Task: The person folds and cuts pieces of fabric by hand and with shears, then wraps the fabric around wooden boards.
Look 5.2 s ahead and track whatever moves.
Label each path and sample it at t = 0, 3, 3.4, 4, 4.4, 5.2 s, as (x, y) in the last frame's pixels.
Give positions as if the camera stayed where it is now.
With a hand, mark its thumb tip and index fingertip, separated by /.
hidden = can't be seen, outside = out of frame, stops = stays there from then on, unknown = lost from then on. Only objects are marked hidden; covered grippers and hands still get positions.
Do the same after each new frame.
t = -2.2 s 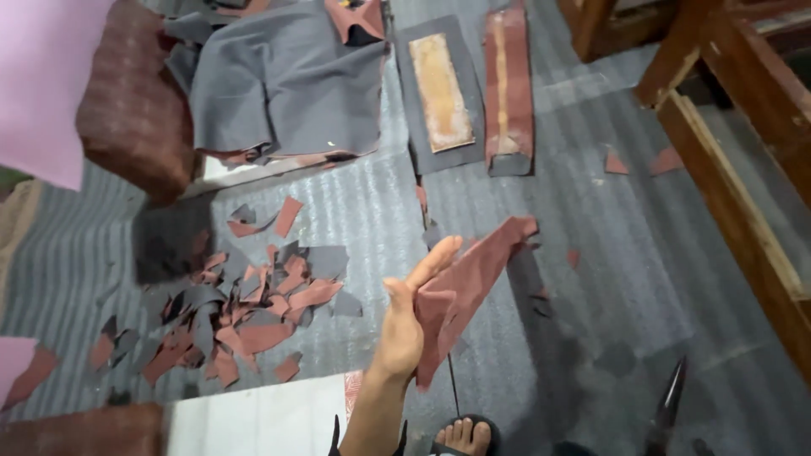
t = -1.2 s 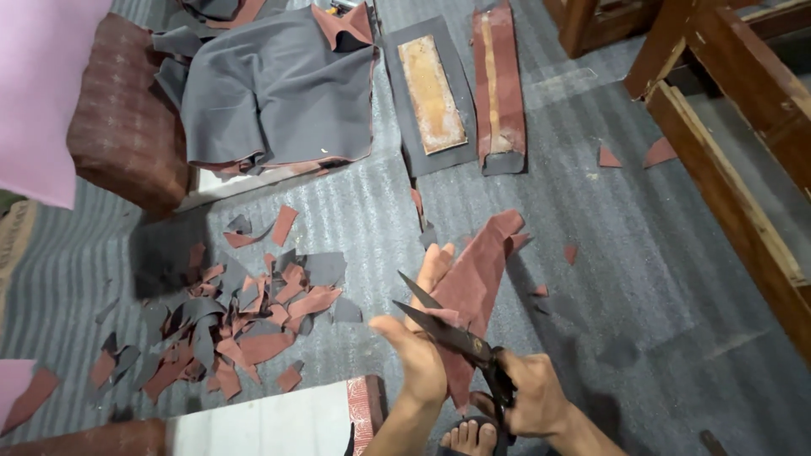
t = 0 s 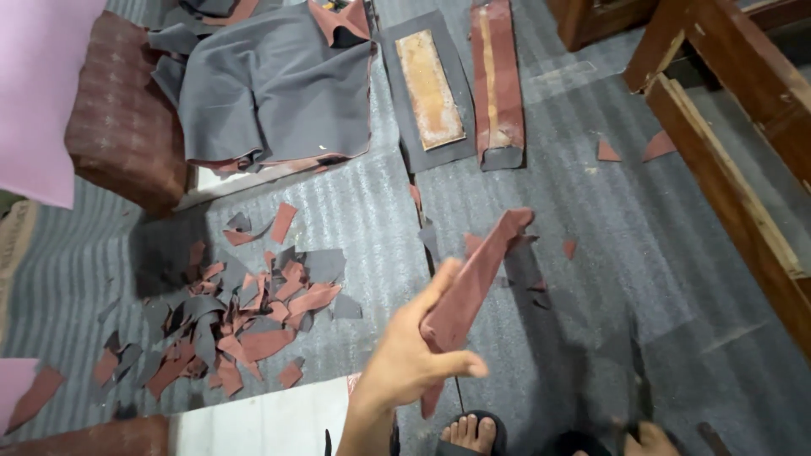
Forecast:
board wrapped in reddish fabric: (469, 294) (451, 282) (451, 276) (462, 287) (459, 271) (430, 240)
large black shears: (637, 393) (655, 387) stops
left hand: (480, 343)/(455, 271) (462, 337)/(442, 323) (456, 329)/(440, 317) (456, 319)/(452, 319) (461, 318)/(458, 319) (472, 315)/(471, 296)

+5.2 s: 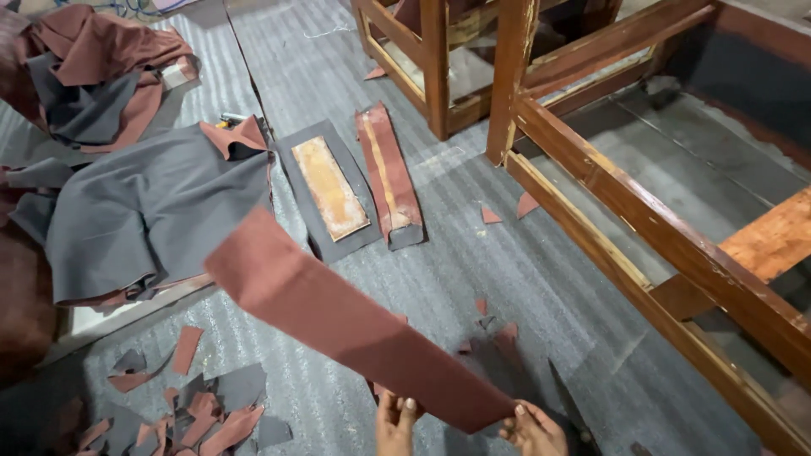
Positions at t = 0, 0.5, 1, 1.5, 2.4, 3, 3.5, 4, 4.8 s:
board wrapped in reddish fabric: (359, 329) (373, 343) (351, 355) (302, 331) (311, 300) (461, 361) (413, 359) (424, 375) (456, 401)
large black shears: (577, 421) (577, 421) (577, 421) (577, 421) (577, 421) hidden hidden hidden (475, 386)
left hand: (410, 398)/(406, 379) (394, 383)/(395, 371) (293, 348)/(330, 316) (283, 344)/(315, 298) (319, 360)/(356, 292) (419, 419)/(464, 315) (356, 360)/(413, 296) (365, 370)/(419, 321) (407, 395)/(475, 366)
right hand: (522, 409)/(516, 402) (519, 398)/(517, 397) (481, 454)/(491, 445) (498, 447)/(493, 414) (503, 431)/(504, 415) (469, 385)/(485, 328) unknown

